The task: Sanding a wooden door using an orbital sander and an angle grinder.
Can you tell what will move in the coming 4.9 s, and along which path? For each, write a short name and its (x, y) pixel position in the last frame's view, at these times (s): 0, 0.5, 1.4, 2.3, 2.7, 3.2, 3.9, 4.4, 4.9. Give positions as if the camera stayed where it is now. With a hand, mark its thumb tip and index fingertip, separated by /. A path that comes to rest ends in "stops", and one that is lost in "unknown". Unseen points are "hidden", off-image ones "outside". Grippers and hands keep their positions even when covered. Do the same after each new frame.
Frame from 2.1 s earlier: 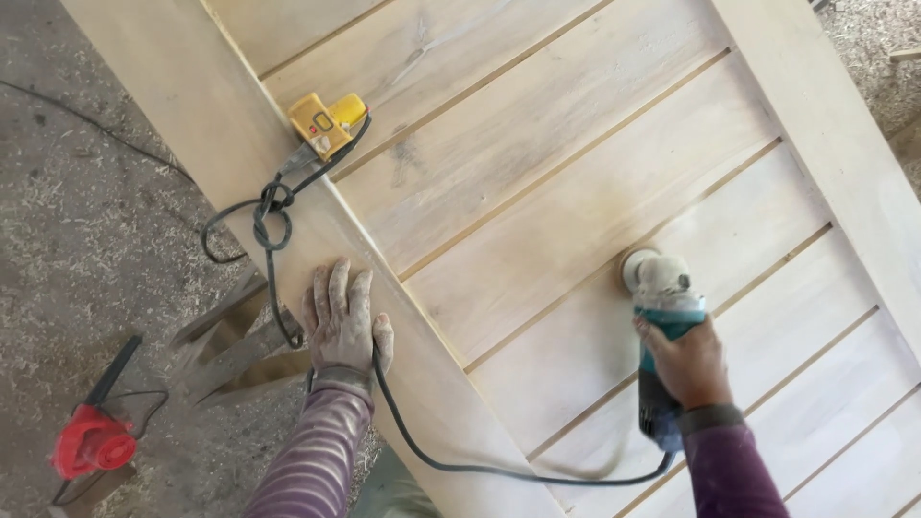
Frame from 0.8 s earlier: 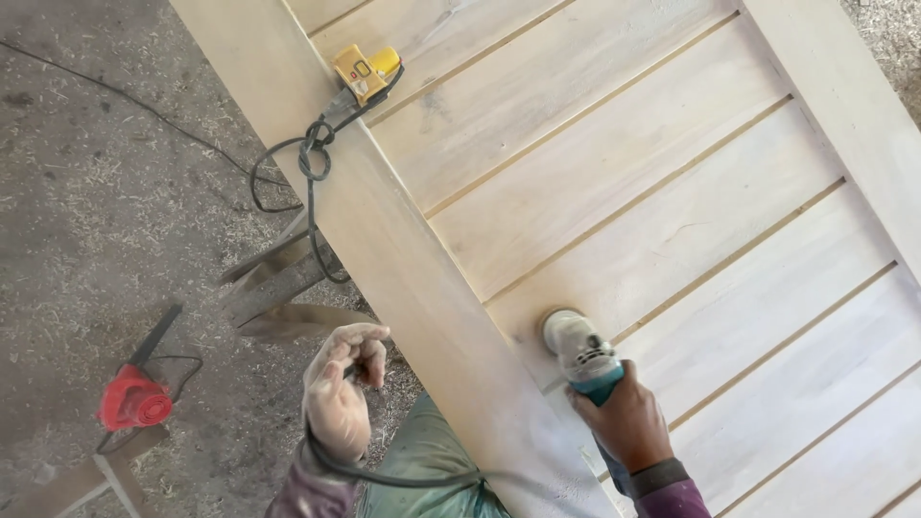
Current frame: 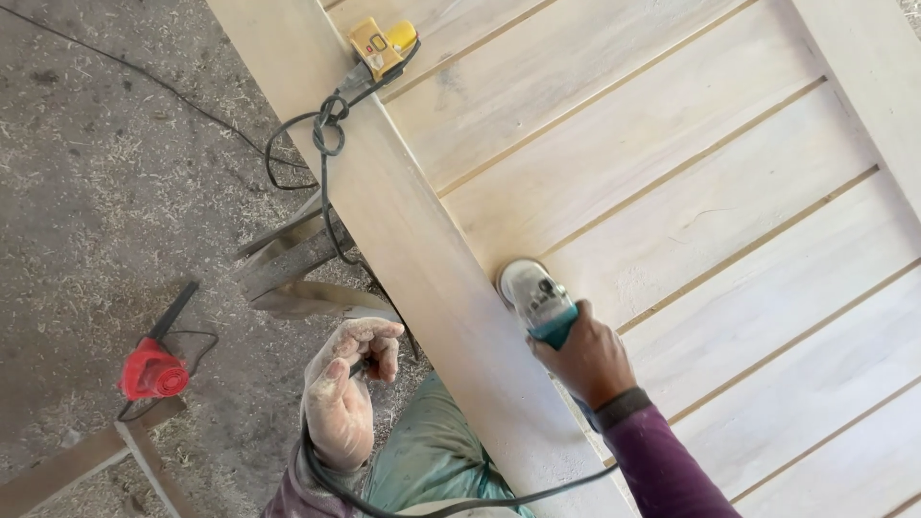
teal and silver corded angle grinder: (550, 319) (603, 409) (783, 288) (645, 330) (614, 371) (744, 288) (617, 324) (700, 281) (841, 195)
left hand: (335, 350)/(395, 328) (446, 306)/(477, 290) (512, 339)/(517, 284) (513, 338)/(516, 281) (517, 337)/(518, 276) (516, 339)/(521, 281) (523, 334)/(525, 278) stops
right hand: (535, 339)/(569, 317) (585, 425)/(622, 406) (751, 303)/(785, 296) (636, 346)/(667, 325) (620, 399)/(631, 357) (718, 311)/(747, 289) (615, 342)/(645, 311) (684, 309)/(710, 281) (802, 207)/(827, 208)

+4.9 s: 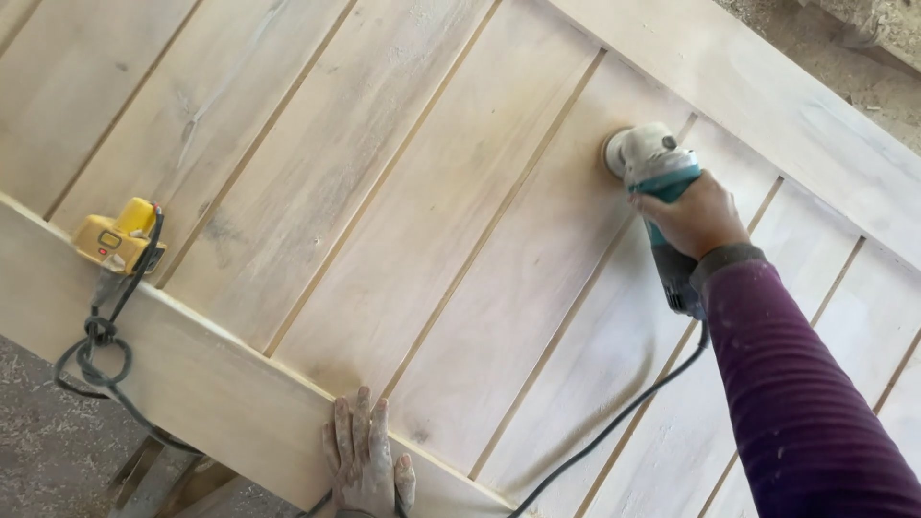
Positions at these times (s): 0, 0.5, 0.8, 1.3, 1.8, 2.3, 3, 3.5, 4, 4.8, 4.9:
teal and silver corded angle grinder: (665, 180) (545, 294) (480, 382) (510, 360) (631, 204) (680, 106) (768, 179) (677, 98) (626, 178) (674, 132) (675, 111)
left hand: (404, 452)/(378, 399) (401, 450)/(372, 399) (395, 462)/(351, 414) (425, 463)/(398, 403) (495, 376)/(487, 313) (494, 369)/(486, 314) (491, 367)/(483, 315) (493, 370)/(480, 317) (489, 365)/(464, 315) stops
right hand: (630, 209)/(661, 193) (533, 319)/(567, 285) (486, 413)/(506, 364) (529, 401)/(526, 346) (615, 240)/(644, 211) (653, 132)/(690, 113) (728, 191)/(755, 183) (647, 128)/(685, 105) (614, 203)/(641, 177) (652, 166)/(678, 142) (652, 143)/(681, 121)

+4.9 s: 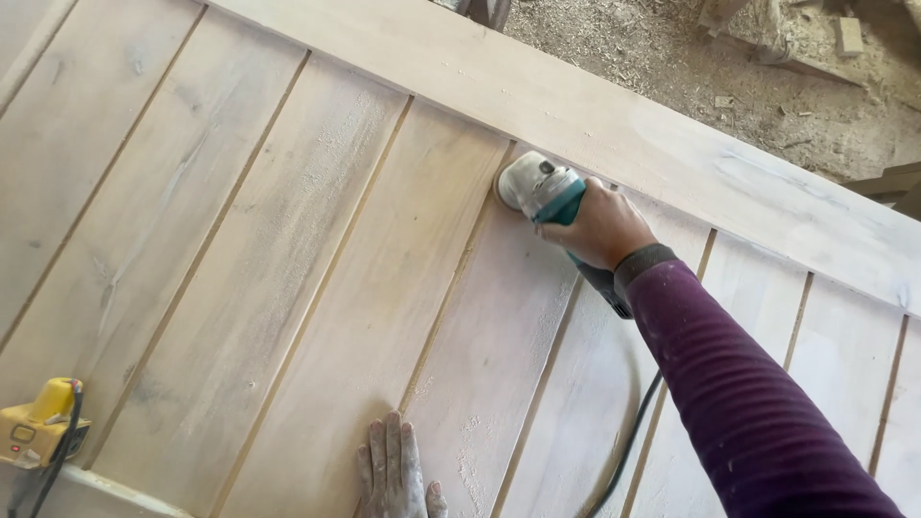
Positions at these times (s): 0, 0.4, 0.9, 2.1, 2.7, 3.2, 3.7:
teal and silver corded angle grinder: (557, 201) (534, 229) (547, 289) (611, 290) (571, 429) (644, 286) (624, 226)
right hand: (541, 235)/(567, 208) (523, 259)/(548, 229) (540, 328)/(555, 288) (593, 321)/(619, 295) (587, 459)/(591, 408) (632, 322)/(647, 286) (606, 254)/(635, 229)

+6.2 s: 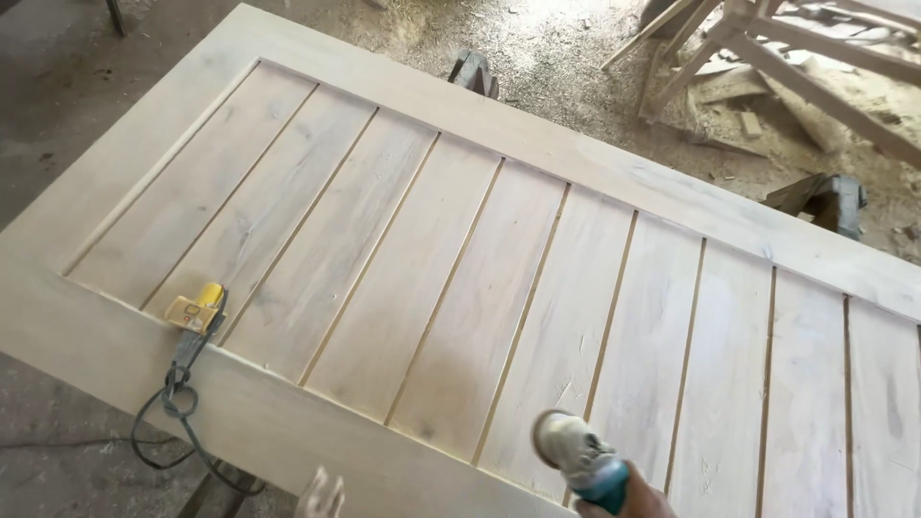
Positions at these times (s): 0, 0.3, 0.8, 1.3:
teal and silver corded angle grinder: (597, 476) (631, 492) (544, 435) (511, 440)
left hand: (336, 517)/(324, 481) (422, 463)/(394, 430) (431, 450)/(392, 414) (425, 457)/(388, 420)
right hand: (577, 501)/(601, 461) (606, 505)/(639, 474) (538, 464)/(557, 428) (514, 471)/(527, 433)

